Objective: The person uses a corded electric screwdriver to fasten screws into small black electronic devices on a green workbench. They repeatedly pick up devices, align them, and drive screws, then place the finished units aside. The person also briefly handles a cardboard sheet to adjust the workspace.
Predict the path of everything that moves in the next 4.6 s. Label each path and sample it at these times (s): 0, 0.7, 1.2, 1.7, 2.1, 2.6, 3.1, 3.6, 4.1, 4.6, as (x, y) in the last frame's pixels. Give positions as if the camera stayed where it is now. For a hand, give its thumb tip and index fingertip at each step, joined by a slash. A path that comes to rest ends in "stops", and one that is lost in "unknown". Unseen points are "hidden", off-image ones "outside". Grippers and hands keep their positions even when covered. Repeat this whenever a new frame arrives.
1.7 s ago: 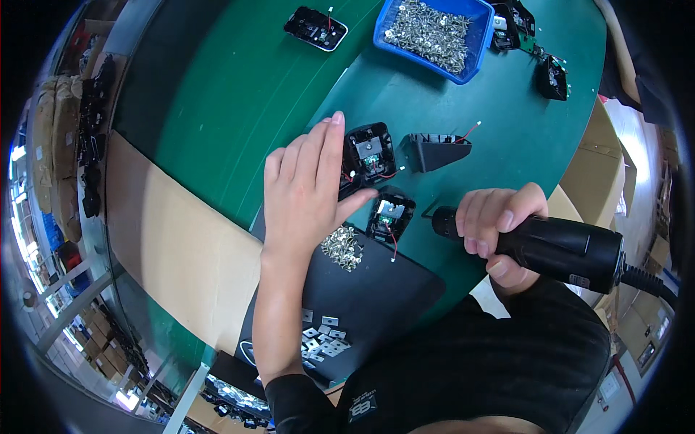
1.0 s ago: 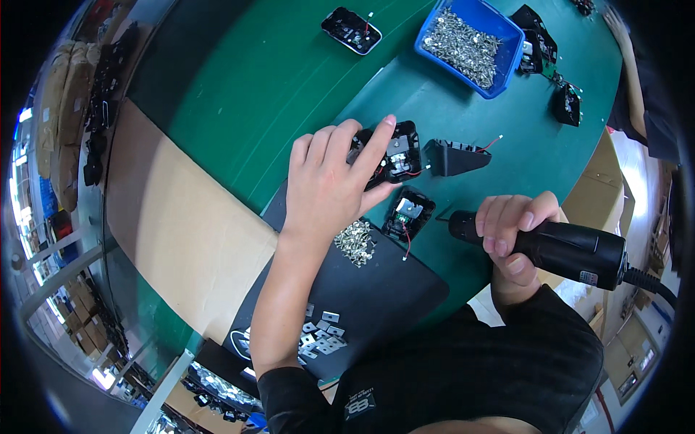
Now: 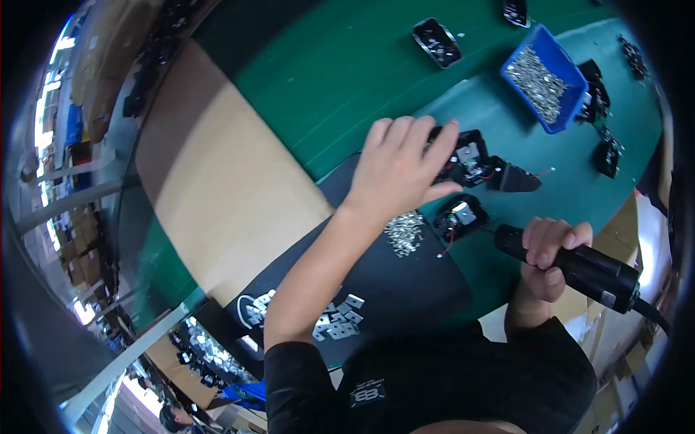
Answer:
black corded electric screwdriver: (569, 266) (576, 269) (575, 267) (568, 262) (583, 247) (596, 239) (598, 235) (597, 233) (596, 230) (586, 246)
black plastic device housing: (442, 155) (439, 157) (443, 149) (223, 122) hidden hidden hidden hidden hidden (137, 177)
black plastic device housing: (469, 157) (470, 154) (473, 144) (234, 108) (143, 141) (142, 148) (142, 148) (142, 155) (147, 152) (140, 156)
left hand: (450, 188)/(450, 128) (462, 192)/(459, 130) (463, 175)/(455, 118) (243, 130)/(211, 101) (155, 144)/(135, 137) (154, 151)/(132, 141) (153, 150)/(134, 144) (152, 159)/(132, 150) (158, 155)/(137, 145) (132, 166)/(112, 160)
right hand: (552, 280)/(569, 241) (544, 282)/(564, 244) (544, 282)/(566, 243) (558, 270)/(574, 238) (581, 244)/(589, 225) (594, 229)/(598, 209) (593, 227)/(596, 207) (596, 224)/(597, 202) (592, 224)/(596, 199) (578, 235)/(587, 218)

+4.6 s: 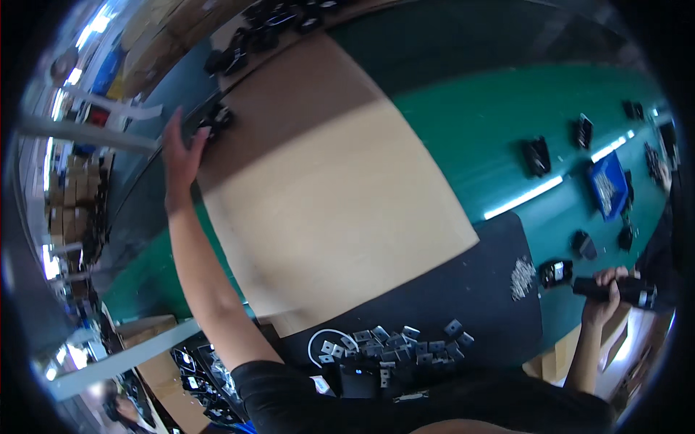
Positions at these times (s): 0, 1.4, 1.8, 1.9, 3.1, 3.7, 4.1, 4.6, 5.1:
black corded electric screwdriver: (617, 291) (627, 313) (627, 311) (626, 311) (622, 309) (629, 292) (632, 285) stops
black plastic device housing: (584, 245) (582, 227) (573, 240) (573, 240) (564, 226) (246, 85) (242, 93) stops
black plastic device housing: (555, 273) (555, 273) (555, 273) (555, 273) (564, 256) (258, 89) stops
left hand: (203, 129)/(178, 109) (564, 234)/(573, 231) (542, 225)/(557, 212) (550, 249)/(568, 209) (557, 245)/(572, 227) (251, 87)/(236, 74) (234, 84)/(220, 77) (197, 165)/(182, 154) (200, 137)/(177, 143)
right hand: (614, 284)/(618, 273) (616, 314)/(627, 299) (619, 313)/(626, 298) (618, 313)/(626, 298) (619, 312)/(625, 298) (630, 285)/(631, 280) (636, 277)/(635, 274) (633, 273)/(632, 270) (632, 272)/(632, 269)

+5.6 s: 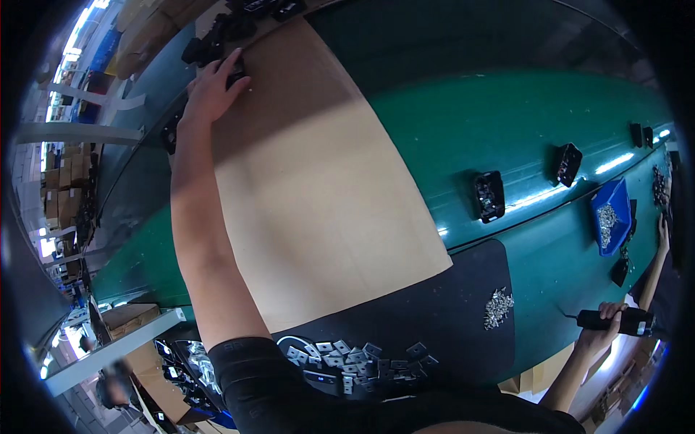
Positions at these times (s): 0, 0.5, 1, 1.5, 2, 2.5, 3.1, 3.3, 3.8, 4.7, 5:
black corded electric screwdriver: (616, 321) (616, 319) (618, 310) (618, 314) (600, 315) (588, 306) (601, 306) (604, 306) (604, 307) (575, 378) (548, 397)
black plastic device housing: (220, 81) (215, 93) (209, 106) stops
black plastic device housing: (236, 72) (215, 93) (223, 94) stops
black plastic device housing: (490, 195) (490, 195) (490, 195) (490, 195) (490, 195) (490, 195) (490, 195) (490, 195) (438, 204) (453, 322) (453, 322)
small square metal plate: hidden (423, 350) (423, 350) (419, 346) (415, 342) (425, 338) (435, 274) (431, 203) (436, 196) (450, 319) (450, 319)
small silver screw: hidden hidden hidden hidden hidden hidden (550, 296) (555, 293) (559, 296) (493, 367) (464, 386)
left hand: (242, 78)/(233, 49) (219, 81)/(211, 56) outside outside (419, 340)/(408, 331) (429, 339)/(420, 335) (426, 284)/(423, 264) (424, 217)/(412, 208) (432, 192)/(422, 178) (453, 365)/(452, 353) (466, 371)/(464, 360)
right hand: (618, 312)/(619, 309) (616, 313)/(620, 303) (612, 306)/(619, 291) (613, 303)/(621, 292) (587, 315)/(607, 282) (573, 302)/(593, 272) (594, 313)/(608, 281) (597, 314)/(610, 281) (596, 320)/(606, 286) (585, 396)/(612, 373) (562, 415)/(586, 398)

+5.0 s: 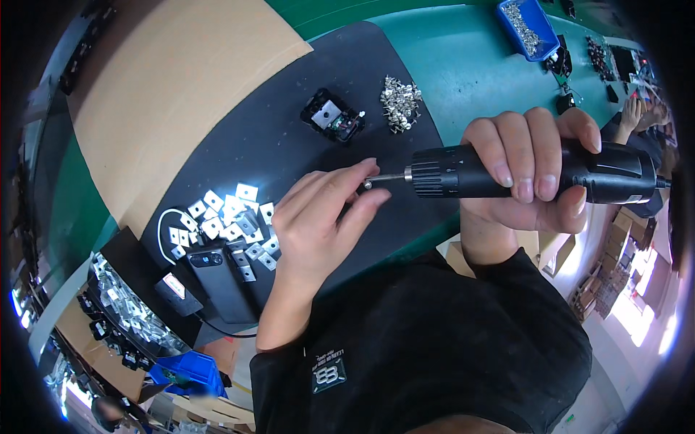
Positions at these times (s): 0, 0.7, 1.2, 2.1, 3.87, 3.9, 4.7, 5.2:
black corded electric screwdriver: (538, 173) (507, 166) (502, 118) (460, 111) (626, 307) (625, 300) (643, 263) (652, 245)
black plastic device housing: (332, 117) (332, 117) (339, 124) (335, 125) (268, 142) stops
small square metal plate: (327, 114) (327, 114) (334, 116) (336, 114) (265, 138) stops
small square metal plate: hidden hidden hidden hidden (336, 200) (336, 196) outside outside
small silver screw: (368, 183) (343, 185) (326, 114) (313, 102) hidden hidden hidden hidden
left hand: (382, 193)/(366, 165) (366, 188)/(348, 179) (345, 155)/(321, 92) (350, 153)/(331, 90) (340, 207)/(329, 196) (340, 204)/(329, 193) outside outside
right hand: (584, 211)/(612, 141) (542, 208)/(568, 114) (521, 165)/(550, 67) (405, 110)/(468, 69) unknown

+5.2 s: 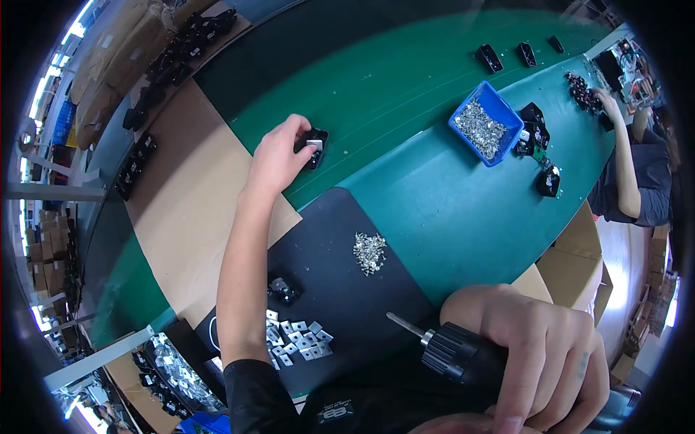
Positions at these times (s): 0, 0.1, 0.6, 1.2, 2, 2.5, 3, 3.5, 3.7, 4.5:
black corded electric screwdriver: (527, 375) (527, 374) (531, 368) (472, 420) (506, 404) (495, 408) (477, 366) (453, 349) (448, 348) (420, 360)
black plastic device housing: (312, 148) (308, 149) (315, 214) (329, 291) hidden hidden hidden hidden hidden hidden
small square metal plate: (315, 144) (311, 146) (319, 212) hidden hidden hidden hidden hidden hidden hidden
small silver screw: hidden hidden hidden hidden hidden hidden (321, 310) (323, 319) (325, 310) (299, 316)
left hand: (311, 147)/(308, 129) (311, 146)/(309, 127) (307, 212)/(304, 196) (341, 288)/(335, 269) (375, 244)/(374, 238) (373, 246)/(372, 243) (316, 318)/(313, 303) (316, 326)/(312, 308) (314, 317)/(315, 300) (318, 306)/(322, 293)
right hand: (562, 417)/(544, 432) (560, 415)/(543, 429) (559, 426)/(536, 430) outside outside outside outside/(523, 425) (509, 433)/(539, 396) outside/(529, 409) outside

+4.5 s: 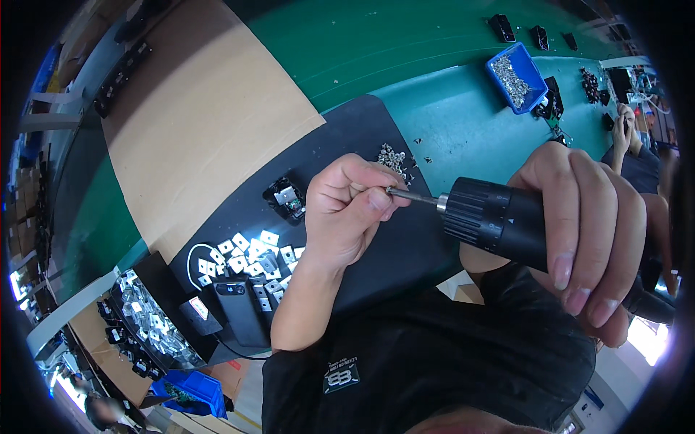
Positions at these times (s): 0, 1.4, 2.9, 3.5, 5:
black corded electric screwdriver: (554, 239) (554, 246) (577, 236) (570, 238) (535, 65)
black plastic device housing: hidden (353, 202) (372, 203) (399, 219) (191, 28)
small square metal plate: hidden (350, 194) (363, 196) (392, 212) hidden
small silver screw: (388, 191) (391, 196) (366, 212) (401, 219) hidden
left hand: (379, 201)/(382, 185) (357, 226)/(341, 166) (389, 230)/(350, 164) (406, 257)/(383, 173) (195, 43)/(179, 18)
right hand: (605, 350)/(659, 297) (576, 350)/(637, 322) (561, 324)/(628, 255) (572, 338)/(635, 295) (512, 46)/(523, 25)

